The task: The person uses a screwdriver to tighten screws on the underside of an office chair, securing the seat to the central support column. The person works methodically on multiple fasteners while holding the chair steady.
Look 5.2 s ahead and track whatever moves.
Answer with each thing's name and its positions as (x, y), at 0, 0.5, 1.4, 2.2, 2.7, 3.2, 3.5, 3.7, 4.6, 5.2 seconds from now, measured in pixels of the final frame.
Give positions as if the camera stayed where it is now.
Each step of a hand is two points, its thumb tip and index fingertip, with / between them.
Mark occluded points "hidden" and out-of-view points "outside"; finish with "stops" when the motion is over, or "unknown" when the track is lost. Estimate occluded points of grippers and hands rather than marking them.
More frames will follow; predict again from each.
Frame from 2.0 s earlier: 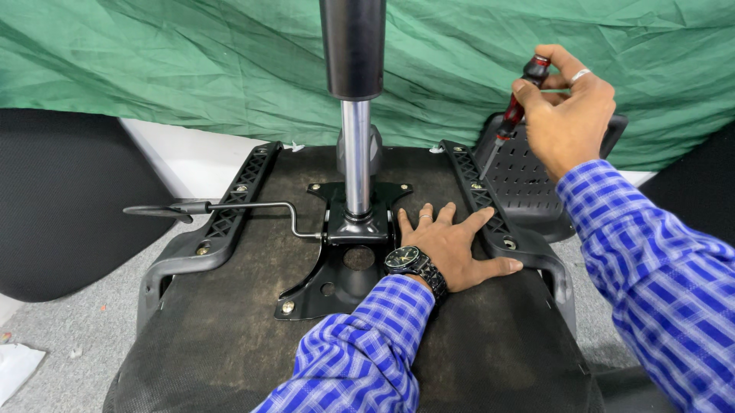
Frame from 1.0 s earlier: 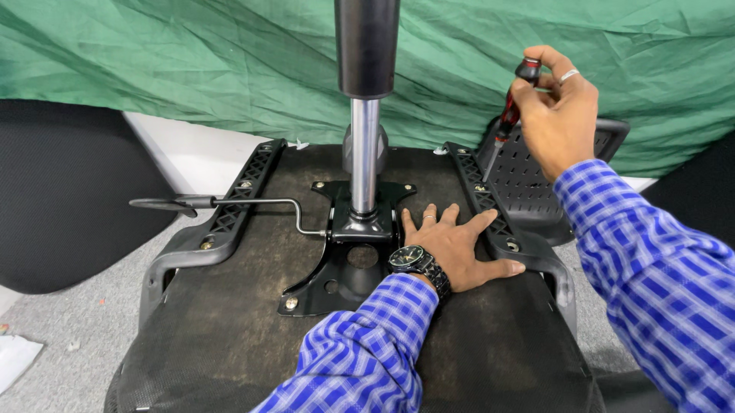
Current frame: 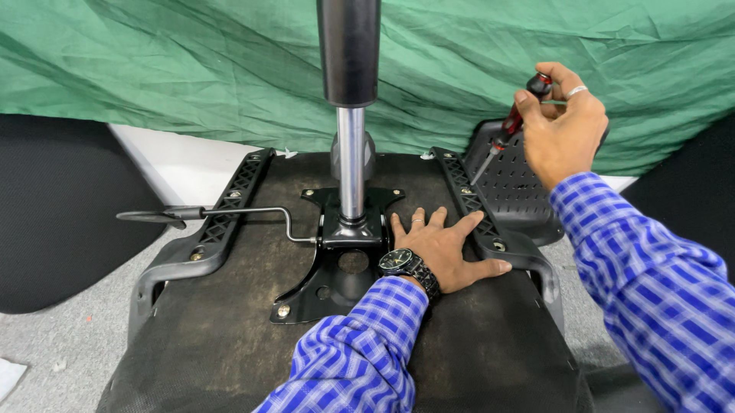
red and black screwdriver: (510, 126) (503, 125) (486, 123) (485, 122) (491, 122) (488, 121) (491, 120) (491, 120) (500, 120) (492, 122)
right hand: (523, 96)/(542, 71) (507, 92)/(526, 67) (486, 89)/(501, 62) (489, 91)/(503, 58) (491, 96)/(513, 59) (480, 99)/(508, 63) (494, 98)/(514, 55) (496, 96)/(510, 57) (493, 110)/(527, 103) (501, 126)/(493, 117)

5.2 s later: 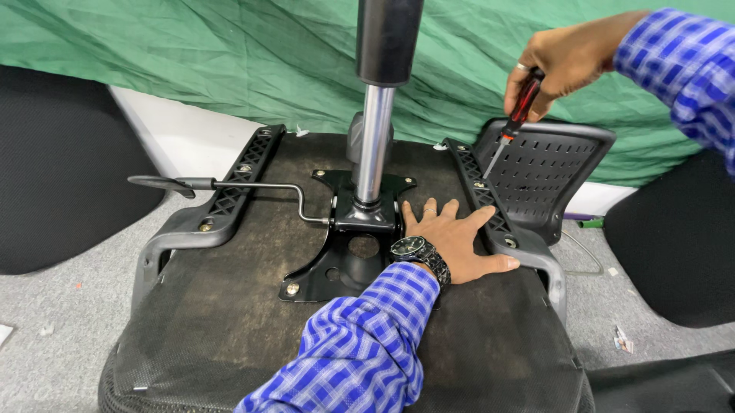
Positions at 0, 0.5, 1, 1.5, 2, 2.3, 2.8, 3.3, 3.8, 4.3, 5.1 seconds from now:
right hand: (526, 125)/(517, 114) (516, 119)/(530, 114) (514, 119)/(548, 118) (522, 131)/(517, 116) (506, 109)/(546, 120) (519, 132)/(515, 120) (510, 122)/(536, 113) (514, 113)/(532, 115) (508, 104)/(545, 108) (506, 113)/(549, 110) (521, 118)/(549, 116)

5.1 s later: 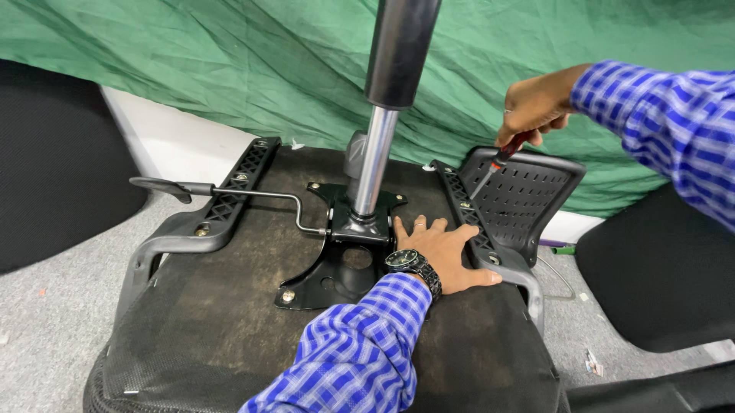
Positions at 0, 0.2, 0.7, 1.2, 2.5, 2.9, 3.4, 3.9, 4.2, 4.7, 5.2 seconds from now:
right hand: (504, 146)/(529, 145) (507, 154)/(504, 149) (504, 146)/(528, 146) (498, 153)/(519, 145) (504, 157)/(498, 145) (496, 136)/(523, 139) (490, 151)/(516, 140) (506, 153)/(518, 139) (506, 156)/(510, 140) (501, 144)/(509, 145) (509, 160)/(495, 143)

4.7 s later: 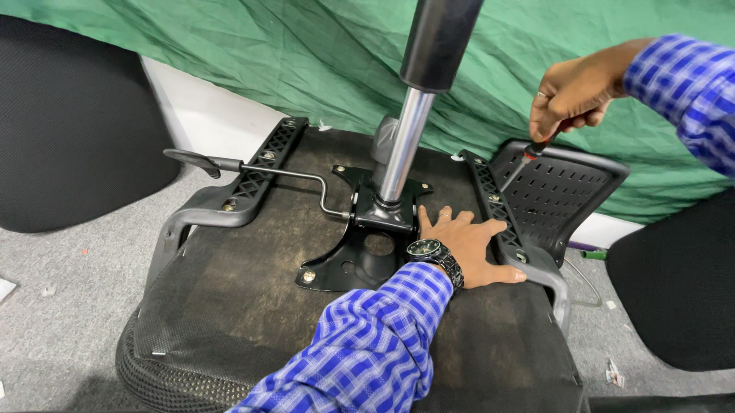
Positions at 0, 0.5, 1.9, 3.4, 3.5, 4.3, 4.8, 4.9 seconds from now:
right hand: (540, 137)/(549, 139) (548, 155)/(534, 136) (529, 116)/(565, 126) (546, 152)/(550, 131) (534, 136)/(557, 124) (558, 90)/(579, 79) (554, 100)/(582, 84) (545, 108)/(580, 81)

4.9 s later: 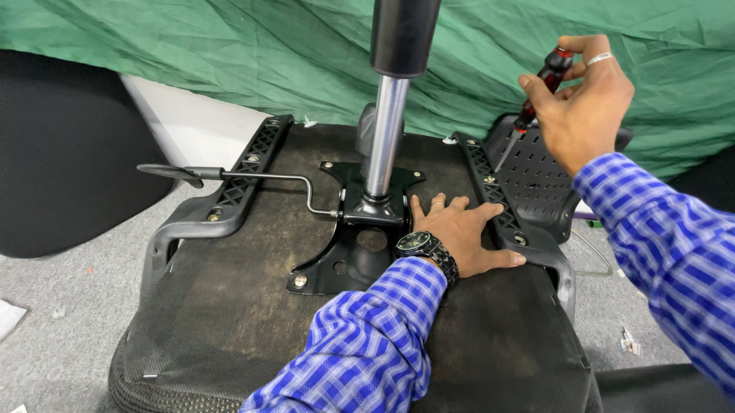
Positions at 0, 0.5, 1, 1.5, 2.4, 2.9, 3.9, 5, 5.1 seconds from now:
right hand: (528, 83)/(561, 50) (531, 76)/(560, 46) (533, 75)/(560, 47) (536, 88)/(562, 52) (548, 78)/(568, 40) (550, 85)/(566, 44) (544, 78)/(573, 49) (541, 85)/(567, 49) (549, 85)/(571, 48)

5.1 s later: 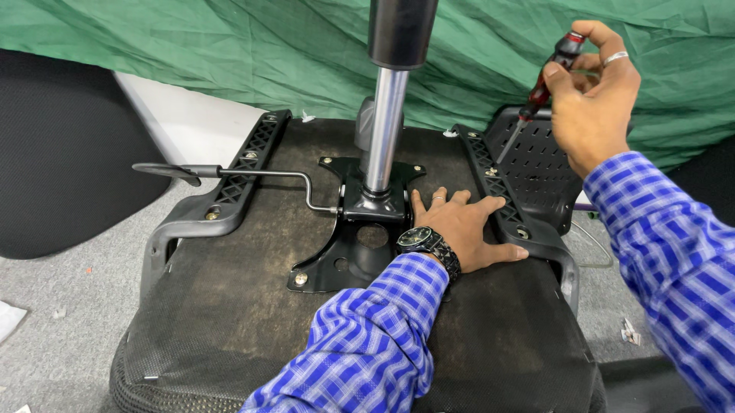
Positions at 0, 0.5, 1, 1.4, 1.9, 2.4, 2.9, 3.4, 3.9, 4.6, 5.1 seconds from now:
right hand: (552, 74)/(574, 36) (544, 70)/(569, 31) (534, 71)/(564, 38) (551, 68)/(570, 28) (542, 68)/(563, 32) (547, 68)/(568, 31) (547, 73)/(574, 38) (559, 73)/(576, 31) (560, 70)/(583, 31) (542, 70)/(569, 35) (557, 68)/(576, 31)

